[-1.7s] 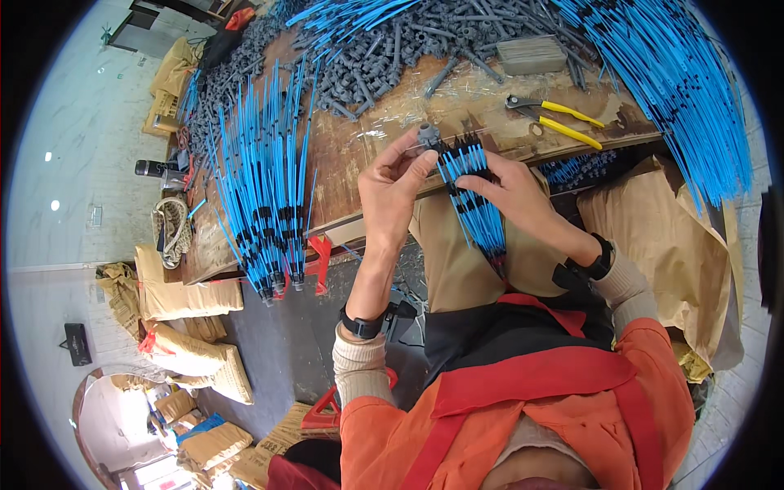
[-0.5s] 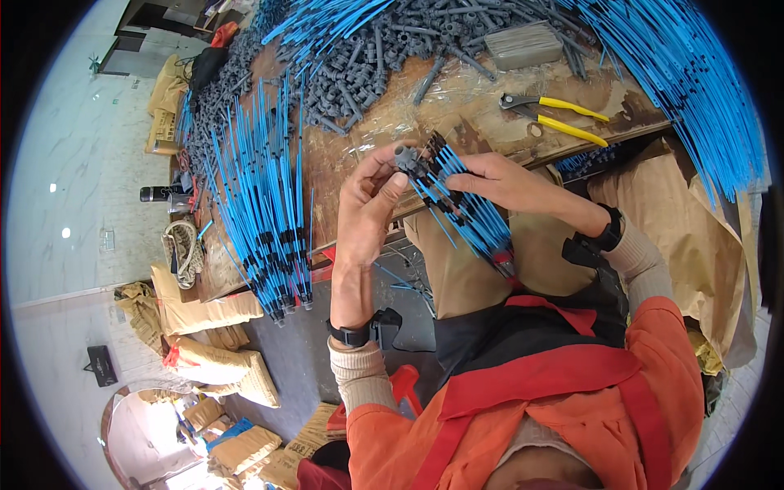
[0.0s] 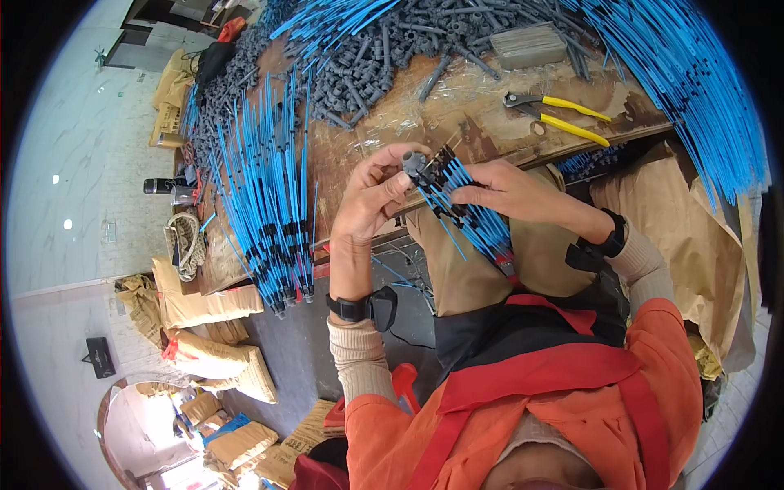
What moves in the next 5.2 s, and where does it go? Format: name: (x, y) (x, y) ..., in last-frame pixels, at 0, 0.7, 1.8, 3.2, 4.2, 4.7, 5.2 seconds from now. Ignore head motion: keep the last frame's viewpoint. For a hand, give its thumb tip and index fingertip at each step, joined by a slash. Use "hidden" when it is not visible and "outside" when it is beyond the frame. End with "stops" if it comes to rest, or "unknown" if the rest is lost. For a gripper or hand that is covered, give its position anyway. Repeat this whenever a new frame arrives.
blue umbrella rib bundle with gray hub: (461, 203) (455, 210) (447, 221) (435, 221) (429, 237) (420, 248) (422, 247)
left hand: (413, 175)/(418, 145) (419, 189)/(408, 166) (415, 194)/(405, 181) (415, 193)/(409, 180) (420, 213)/(412, 202) (409, 233)/(402, 224) (415, 227)/(406, 220)
right hand: (456, 195)/(455, 196) (447, 204)/(449, 200) (452, 222)/(459, 207) (436, 219)/(446, 211) (438, 233)/(442, 227) (427, 232)/(415, 221) (439, 233)/(422, 226)

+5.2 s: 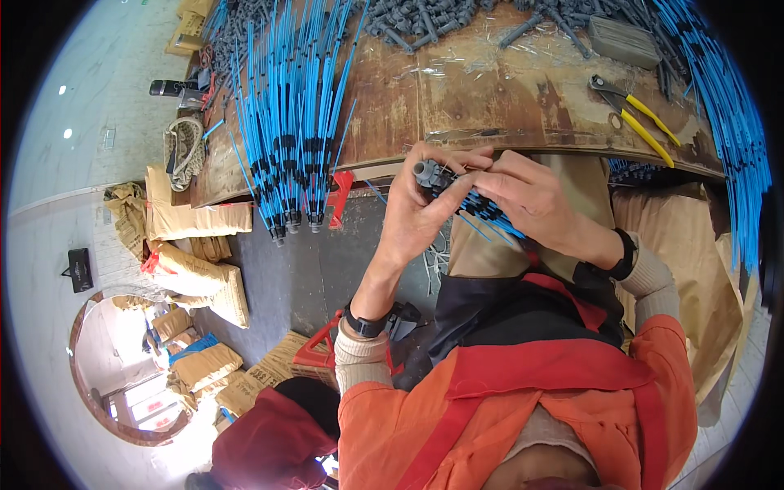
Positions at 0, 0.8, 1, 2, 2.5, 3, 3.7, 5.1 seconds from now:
blue umbrella rib bundle with gray hub: (470, 202) (519, 198) (501, 207) (508, 211) (511, 186) (508, 180) (514, 192) (498, 189)
yellow-handled cutting pliers: (628, 110) (639, 115) (590, 171) (569, 202) (568, 174) (566, 136) (581, 181) (551, 179)
left hand: (470, 179)/(463, 168) (522, 182)/(515, 170) (510, 188)/(502, 176) (514, 198)/(514, 181) (517, 170)/(515, 155) (517, 160)/(511, 125) (523, 180)/(520, 157) (515, 181)/(507, 153)
right hand: (488, 192)/(476, 180) (629, 144)/(617, 135) (586, 193)/(555, 160) (585, 239)/(566, 180) (579, 196)/(578, 165) (578, 171)/(589, 134) (585, 186)/(604, 217) (560, 197)/(539, 160)

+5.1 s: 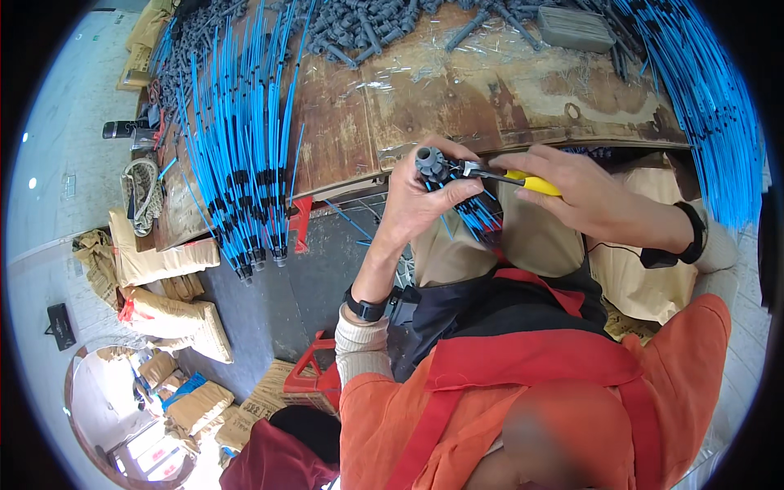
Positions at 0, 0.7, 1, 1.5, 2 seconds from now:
yellow-handled cutting pliers: (517, 179) (529, 151) (527, 203) (531, 180) (520, 149)
left hand: (480, 187)/(469, 158) (493, 190)/(483, 139) (483, 200)/(489, 156) (491, 201)/(492, 155) (485, 187)/(484, 137)
right hand: (528, 196)/(502, 162) (540, 177)/(538, 130) (538, 234)/(535, 209) (549, 203)/(551, 175) (546, 184)/(545, 142)

